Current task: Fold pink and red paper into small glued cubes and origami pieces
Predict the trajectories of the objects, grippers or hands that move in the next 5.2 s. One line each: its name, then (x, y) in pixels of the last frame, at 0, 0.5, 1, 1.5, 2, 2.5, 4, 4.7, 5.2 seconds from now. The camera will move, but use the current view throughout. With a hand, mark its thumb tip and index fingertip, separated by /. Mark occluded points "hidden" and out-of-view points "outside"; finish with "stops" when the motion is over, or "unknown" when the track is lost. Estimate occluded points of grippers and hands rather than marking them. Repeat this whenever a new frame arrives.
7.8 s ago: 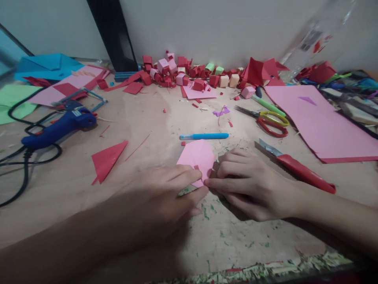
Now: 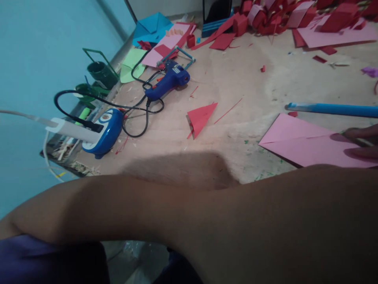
folded pink origami paper: hidden hidden (312, 141) (338, 136) (374, 149) (359, 152) (322, 140) (327, 141) (321, 142)

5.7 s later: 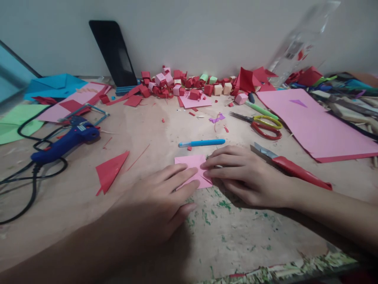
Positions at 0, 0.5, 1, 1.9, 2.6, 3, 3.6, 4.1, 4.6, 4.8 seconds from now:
folded pink origami paper: (193, 172) (193, 172) (193, 172) (193, 172) (192, 173) (195, 177) (203, 207) (205, 206) (207, 207) (208, 208)
left hand: (191, 202)/(200, 183) (191, 203)/(200, 185) (193, 202)/(200, 186) (192, 201)/(199, 185) (195, 197)/(198, 185) (197, 208)/(205, 188) (200, 190)/(203, 192) (203, 186)/(217, 193) (206, 186)/(215, 192) (207, 188)/(218, 193)
right hand: (220, 180)/(203, 181) (219, 176)/(201, 178) (219, 170)/(204, 172) (225, 175)/(207, 180) (240, 190)/(225, 211) (210, 181)/(207, 175) (211, 186)/(203, 186) (207, 194)/(221, 207) (204, 192)/(221, 206) (203, 195)/(215, 203)

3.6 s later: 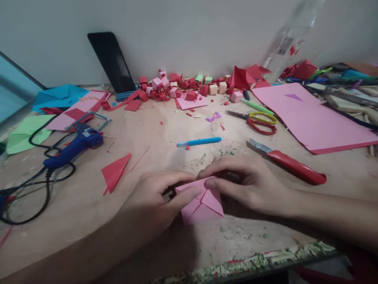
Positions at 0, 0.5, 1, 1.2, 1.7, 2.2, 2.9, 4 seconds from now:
left hand: (197, 185)/(200, 187) (199, 182)/(212, 187) (202, 181)/(210, 186) (203, 183)/(213, 187) (204, 184)/(208, 189) (198, 181)/(202, 192) (201, 179)/(204, 190) (202, 183)/(208, 195)
right hand: (206, 181)/(200, 181) (203, 189)/(216, 200) (199, 187)/(216, 199) (198, 189)/(211, 196) (196, 194)/(211, 200) (198, 193)/(211, 206) (199, 182)/(209, 194) (202, 179)/(205, 190)

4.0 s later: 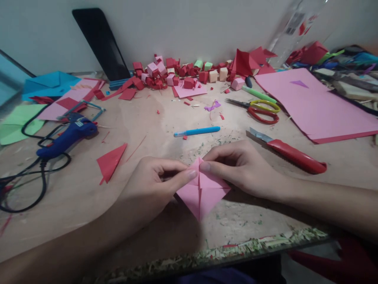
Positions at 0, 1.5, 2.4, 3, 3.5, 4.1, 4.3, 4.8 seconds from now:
folded pink origami paper: (200, 188) (199, 178) (201, 191) (202, 190) (203, 187) (203, 180) stops
left hand: (198, 172)/(204, 183) (198, 168)/(203, 175) (199, 175)/(199, 192) (201, 171)/(202, 186) (196, 167)/(194, 185) (186, 162)/(185, 181) (188, 162)/(187, 177) (189, 165)/(191, 177)
right hand: (198, 168)/(201, 178) (192, 171)/(216, 184) (194, 170)/(196, 181) (199, 166)/(202, 178) (202, 162)/(203, 175) (205, 157)/(209, 172) (204, 155)/(214, 171) (202, 157)/(205, 168)

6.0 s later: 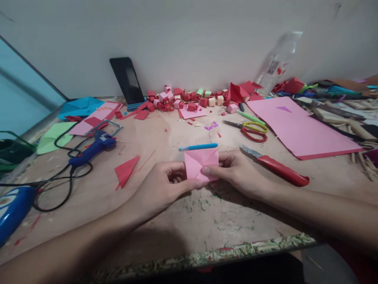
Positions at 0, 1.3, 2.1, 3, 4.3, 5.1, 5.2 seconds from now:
folded pink origami paper: (201, 166) (195, 164) (194, 170) (193, 170) (187, 167) (203, 188) (201, 184)
left hand: (203, 181)/(203, 180) (190, 169)/(189, 178) (182, 168)/(186, 164) (187, 170)/(185, 156) (180, 162)/(178, 179) (195, 181)/(195, 195) (197, 182)/(196, 194)
right hand: (197, 174)/(201, 177) (195, 174)/(197, 183) (200, 166)/(194, 165) (196, 170)/(194, 175) (200, 165)/(199, 183) (192, 186)/(206, 192) (192, 182)/(206, 192)

